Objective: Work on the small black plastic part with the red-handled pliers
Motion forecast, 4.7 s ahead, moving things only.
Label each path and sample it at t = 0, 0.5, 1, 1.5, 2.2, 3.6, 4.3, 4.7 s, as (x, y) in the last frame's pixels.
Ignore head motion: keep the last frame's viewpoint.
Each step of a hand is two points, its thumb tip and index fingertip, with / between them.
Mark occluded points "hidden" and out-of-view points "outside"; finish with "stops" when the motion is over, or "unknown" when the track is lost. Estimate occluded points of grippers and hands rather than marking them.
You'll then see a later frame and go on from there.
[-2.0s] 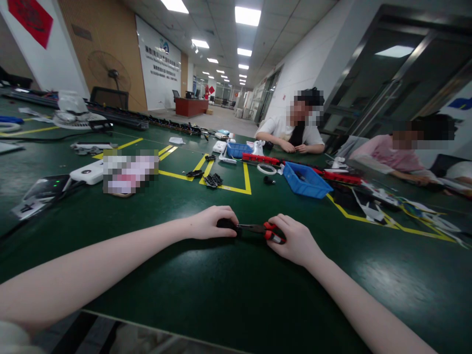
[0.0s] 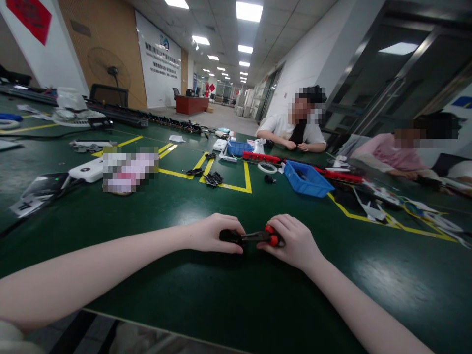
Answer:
left hand: (242, 255)/(245, 242) (244, 255)/(246, 242) (242, 254)/(244, 239) (243, 251)/(244, 237) (242, 249)/(244, 234) (236, 244)/(247, 232) (240, 248)/(244, 236) (240, 241)/(242, 237)

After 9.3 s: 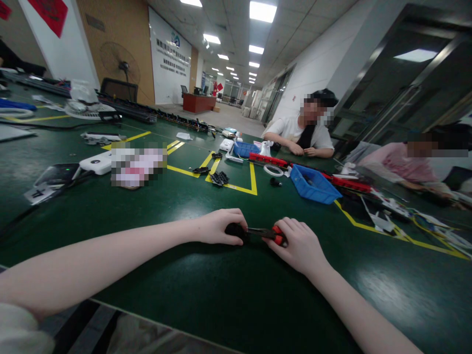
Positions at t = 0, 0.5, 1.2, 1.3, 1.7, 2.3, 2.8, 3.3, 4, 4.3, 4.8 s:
red-handled needle-nose pliers: (275, 234) (274, 235) (276, 235) (276, 234) (276, 227) (277, 231) (273, 225) (271, 225) (265, 224) stops
small black plastic part: (237, 232) (237, 232) (236, 231) (236, 232) (235, 230) (234, 223) (231, 220) (229, 218) (229, 215) stops
left hand: (242, 245)/(247, 234) (241, 246)/(247, 233) (242, 248)/(248, 235) (243, 247)/(248, 235) (243, 243)/(244, 231) (238, 230)/(242, 222) (237, 228)/(240, 218) (235, 226)/(235, 217) stops
right hand: (267, 238)/(276, 234) (265, 239)/(275, 236) (278, 236)/(277, 233) (277, 235)/(276, 231) (267, 233)/(276, 225) (287, 244)/(285, 218) (280, 235)/(282, 225) (282, 239)/(281, 219) (273, 236)/(277, 215) (272, 237)/(275, 217) (273, 239)/(274, 219)

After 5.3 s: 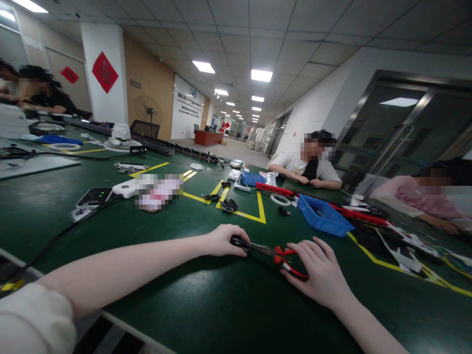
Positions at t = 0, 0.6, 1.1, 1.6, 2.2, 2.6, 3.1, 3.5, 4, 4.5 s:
small black plastic part: (239, 242) (240, 243) (242, 245) (242, 249) (241, 248) (242, 250) (242, 252) (242, 251) (242, 249) (241, 244)
left hand: (245, 256)/(248, 244) (246, 256)/(249, 244) (248, 257)/(248, 245) (250, 266)/(251, 242) (253, 264)/(242, 250) (253, 266)/(242, 252) (251, 270)/(247, 253) (251, 269)/(249, 253) (249, 265)/(257, 246) (249, 260)/(249, 248)
right hand: (286, 269)/(285, 246) (288, 267)/(288, 246) (290, 264)/(290, 246) (292, 267)/(290, 246) (294, 266)/(290, 246) (294, 269)/(288, 249) (294, 268)/(288, 249) (294, 269)/(288, 249) (294, 270)/(287, 251) (295, 264)/(291, 244)

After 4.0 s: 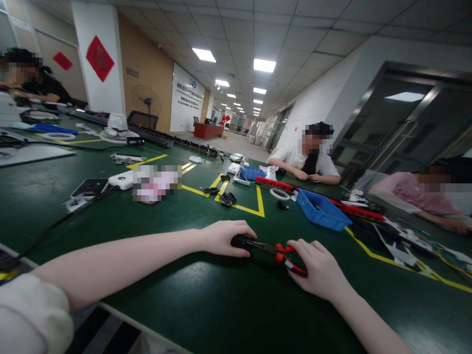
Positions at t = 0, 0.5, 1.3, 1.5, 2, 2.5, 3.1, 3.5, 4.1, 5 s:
left hand: (248, 257)/(256, 239) (248, 253)/(248, 240) (249, 253)/(249, 242) (247, 257)/(249, 242) (246, 256)/(249, 241) (251, 245)/(251, 241) (249, 254)/(251, 242) stops
right hand: (292, 263)/(287, 244) (294, 257)/(291, 237) (293, 256)/(291, 238) (293, 258)/(291, 240) (293, 258)/(290, 240) (294, 257)/(291, 240) (293, 256)/(291, 236) (294, 255)/(292, 236) (292, 259)/(290, 240) (291, 263)/(287, 244)

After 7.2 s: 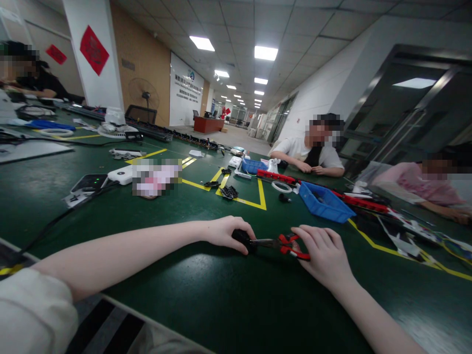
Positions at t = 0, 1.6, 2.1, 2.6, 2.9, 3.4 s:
red-handled needle-nose pliers: (284, 244) (282, 235) (281, 236) (283, 236) (286, 234) (282, 242)
right hand: (300, 244)/(292, 228) (290, 245)/(292, 227) (291, 244)/(292, 228) (289, 245)/(293, 228) (293, 243)/(296, 225) (291, 249)/(291, 230)

